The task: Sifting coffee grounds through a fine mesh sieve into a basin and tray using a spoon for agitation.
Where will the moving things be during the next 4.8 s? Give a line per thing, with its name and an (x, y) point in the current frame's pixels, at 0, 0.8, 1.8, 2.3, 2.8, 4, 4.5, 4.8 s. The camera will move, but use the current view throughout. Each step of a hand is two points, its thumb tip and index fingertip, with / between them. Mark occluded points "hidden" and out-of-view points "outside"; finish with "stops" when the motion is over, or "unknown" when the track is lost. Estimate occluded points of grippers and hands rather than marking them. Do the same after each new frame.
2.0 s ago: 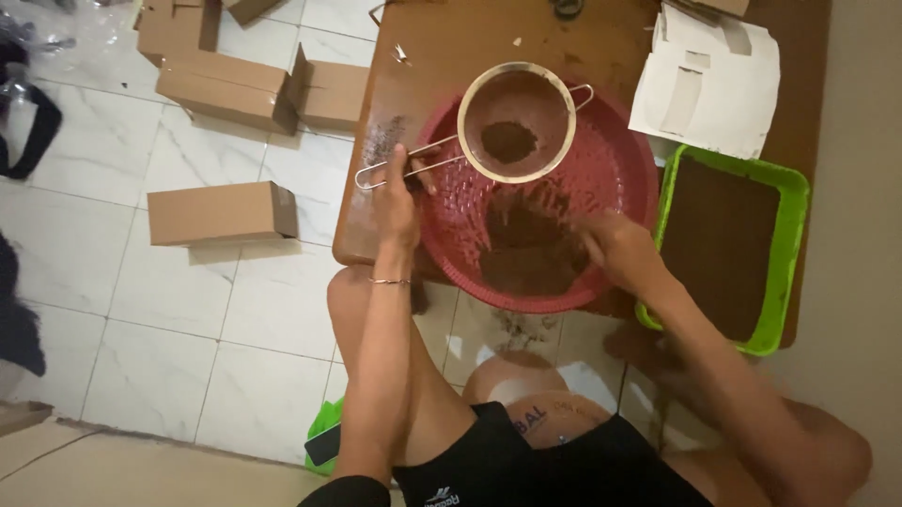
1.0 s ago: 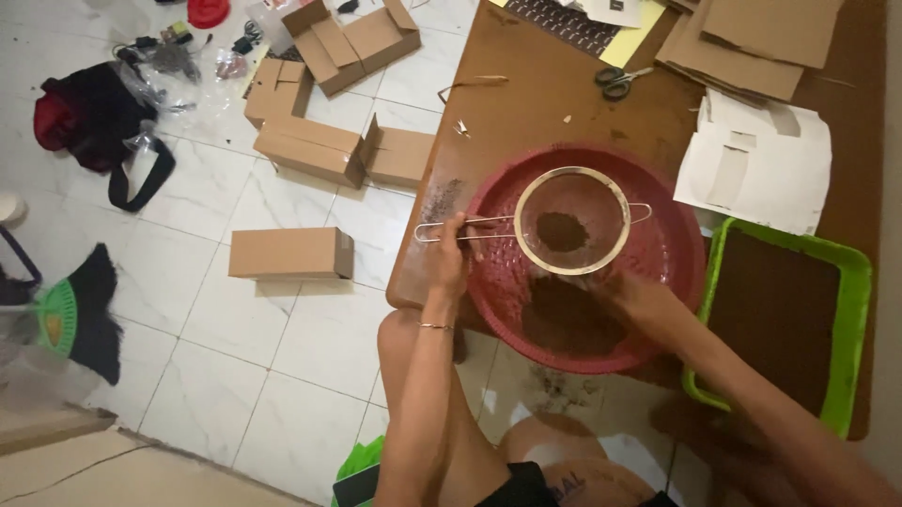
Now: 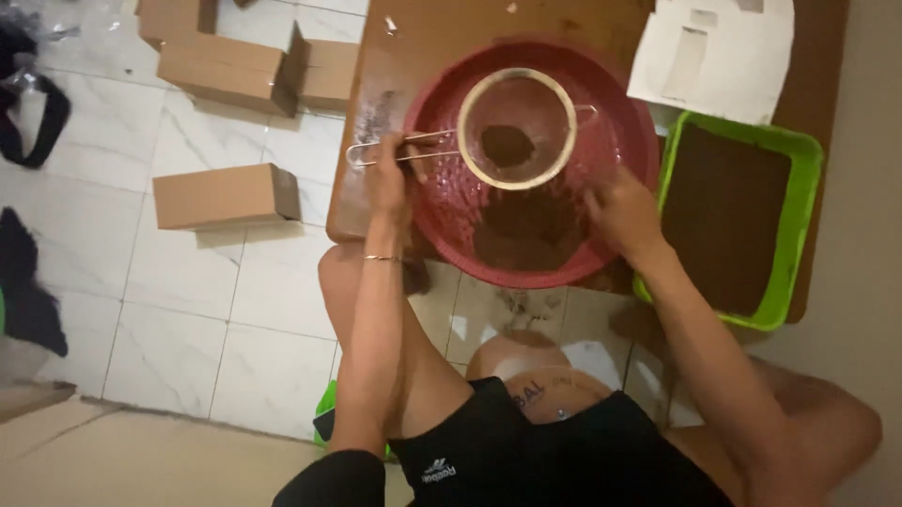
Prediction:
metal mesh sieve with wire handle: (516, 128) (498, 108) (506, 116) (513, 117) (516, 116) (511, 117) (514, 130) (512, 139)
metal spoon: hidden (583, 226) (629, 203) (604, 241) (597, 240) (591, 240) (611, 241) (600, 241)
left hand: (395, 125)/(423, 145) (376, 127)/(414, 128) (389, 130)/(425, 133) (401, 124)/(434, 129) (404, 119)/(438, 132) (402, 123)/(434, 129) (406, 127)/(429, 158) (408, 133)/(432, 166)
right hand: (585, 195)/(587, 188) (615, 261)/(603, 242) (631, 240)/(631, 221) (619, 271)/(618, 259) (616, 269)/(606, 259) (612, 269)/(604, 259) (629, 273)/(636, 273) (628, 264)/(620, 260)

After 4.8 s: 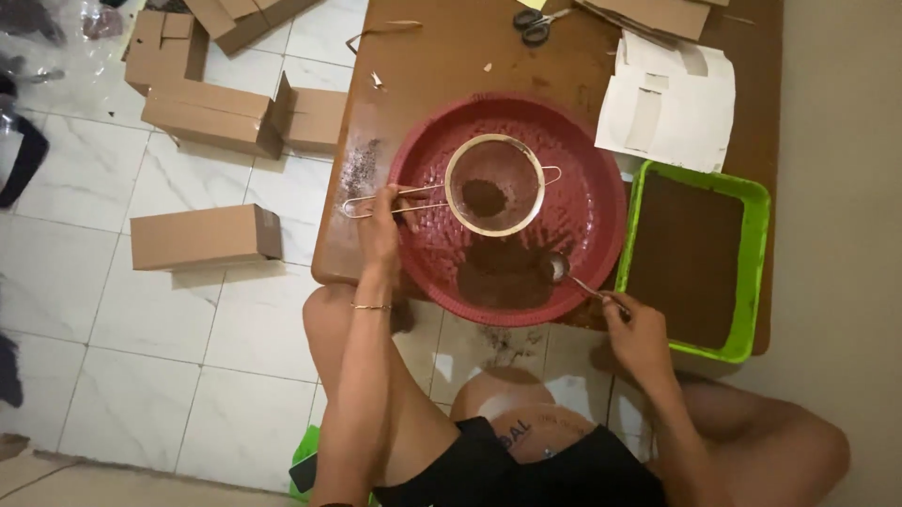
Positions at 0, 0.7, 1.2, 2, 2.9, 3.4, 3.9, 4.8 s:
metal mesh sieve with wire handle: (493, 186) (498, 178) (493, 183) (498, 183) (543, 208) (571, 233) (664, 252) (707, 268)
metal spoon: (581, 283) (563, 297) stops
left hand: (393, 180)/(416, 211) (385, 183)/(413, 196) (386, 188)/(409, 212) (389, 182)/(416, 211) (439, 211)/(464, 219) (472, 227)/(488, 226) (558, 220)/(583, 248) (608, 228)/(626, 250)
right hand: (609, 303)/(601, 299) (594, 345)/(621, 303) (546, 404)/(542, 376) (648, 439)/(639, 394) (776, 402)/(767, 366) (761, 391)/(748, 357) (731, 284)/(764, 240) (781, 298)/(777, 253)

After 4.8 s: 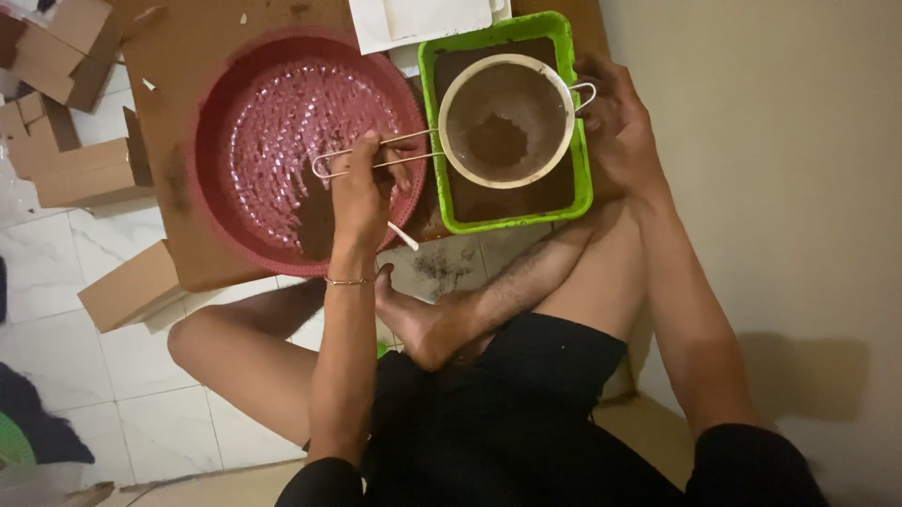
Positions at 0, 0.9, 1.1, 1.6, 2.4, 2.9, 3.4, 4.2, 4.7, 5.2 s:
metal mesh sieve with wire handle: (506, 121) (498, 136) (512, 133) (534, 122) (568, 131) (575, 118) (569, 129) (490, 152) (485, 162) (490, 153)
left hand: (367, 135)/(408, 146) (368, 146)/(407, 156) (383, 139)/(419, 157) (406, 131)/(445, 142) (442, 126)/(477, 144) (448, 118)/(483, 134) (440, 128)/(474, 145) (373, 171)/(410, 175) (378, 184)/(407, 188) (372, 175)/(404, 180)
right hand: (580, 120)/(582, 60) (566, 120)/(570, 65) (579, 120)/(578, 64) (608, 120)/(609, 66) (646, 120)/(645, 68) (651, 123)/(658, 70) (642, 133)/(643, 83) (474, 260)/(521, 223) (566, 193)/(575, 193) (561, 141)/(577, 90)

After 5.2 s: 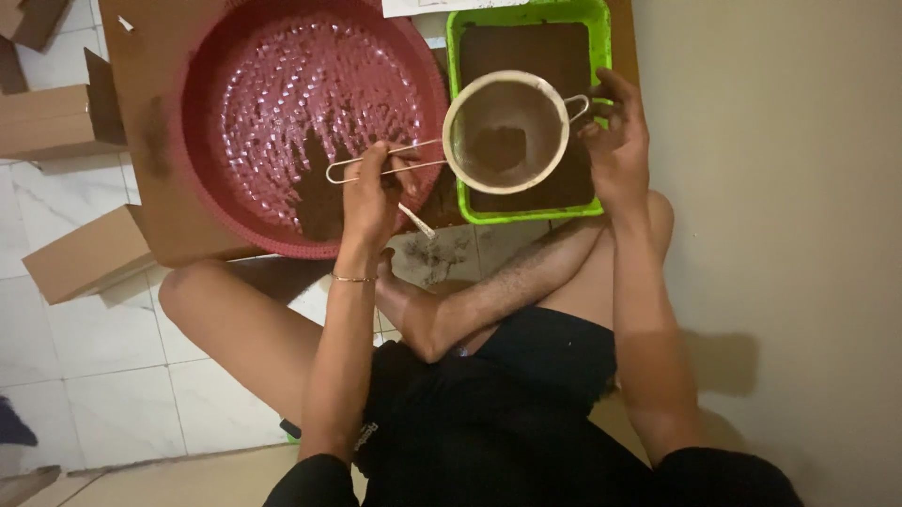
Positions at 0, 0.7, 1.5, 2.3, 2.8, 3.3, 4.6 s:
metal mesh sieve with wire handle: (505, 132) (545, 66) (548, 15) (534, 4) outside outside outside
left hand: (378, 145)/(411, 153) (401, 58)/(439, 81) (393, 2)/(421, 35) outside/(406, 18) outside outside/(425, 15) outside
right hand: (582, 124)/(600, 75) (623, 56)/(644, 1) outside outside outside outside outside

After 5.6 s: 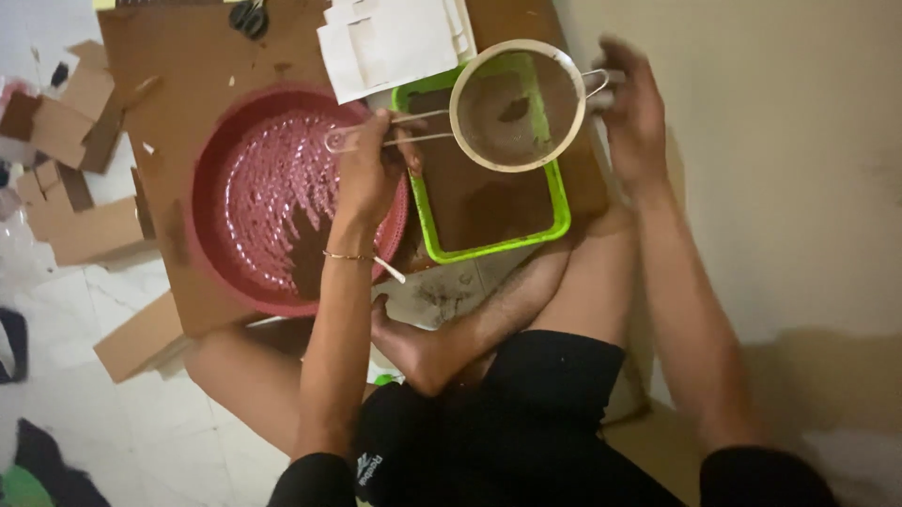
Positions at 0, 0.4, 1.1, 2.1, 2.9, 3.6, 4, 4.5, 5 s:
metal mesh sieve with wire handle: (516, 106) (366, 168) (179, 188) (197, 205) (176, 197) (137, 195) stops
metal spoon: (385, 265) (385, 265) (351, 243) (289, 211) (327, 207) (314, 248) (271, 188) (308, 246) (262, 232)
left hand: (382, 113)/(416, 131) (257, 206)/(303, 223) (97, 259)/(147, 247) (111, 248)/(163, 243) (92, 256)/(144, 240) (71, 272)/(111, 253) (77, 272)/(115, 251) (69, 273)/(112, 252) (77, 270)/(116, 247)
right hand: (596, 106)/(608, 44) (477, 298)/(484, 263) (378, 252)/(378, 237) (321, 231)/(318, 218) (355, 222)/(353, 209) (351, 252)/(333, 237) (287, 193)/(267, 179) (353, 229)/(321, 226) (294, 211)/(279, 221)

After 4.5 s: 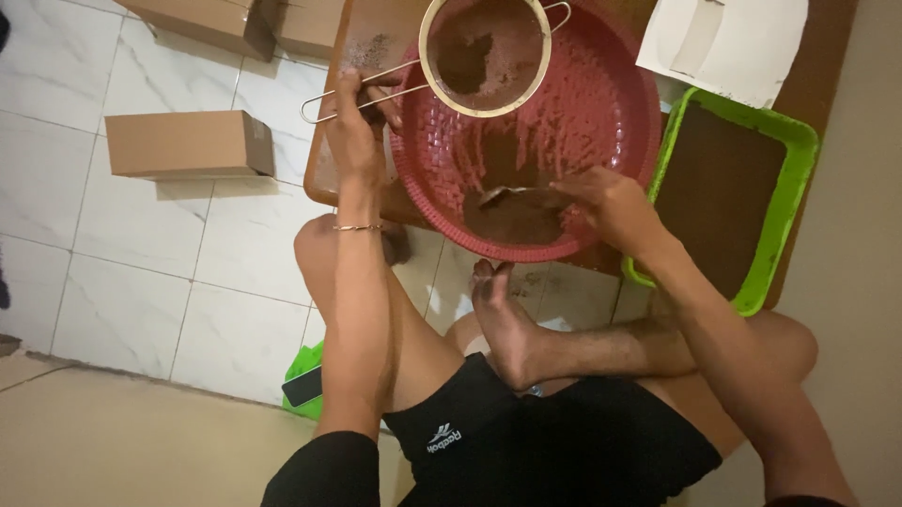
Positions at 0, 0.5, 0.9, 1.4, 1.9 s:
metal spoon: (524, 190) (489, 150) (549, 108) (528, 192) (521, 174)
right hand: (584, 202)/(557, 181) (535, 151)/(513, 150) (551, 118)/(542, 99) (580, 208)/(563, 195) (558, 203)/(542, 183)

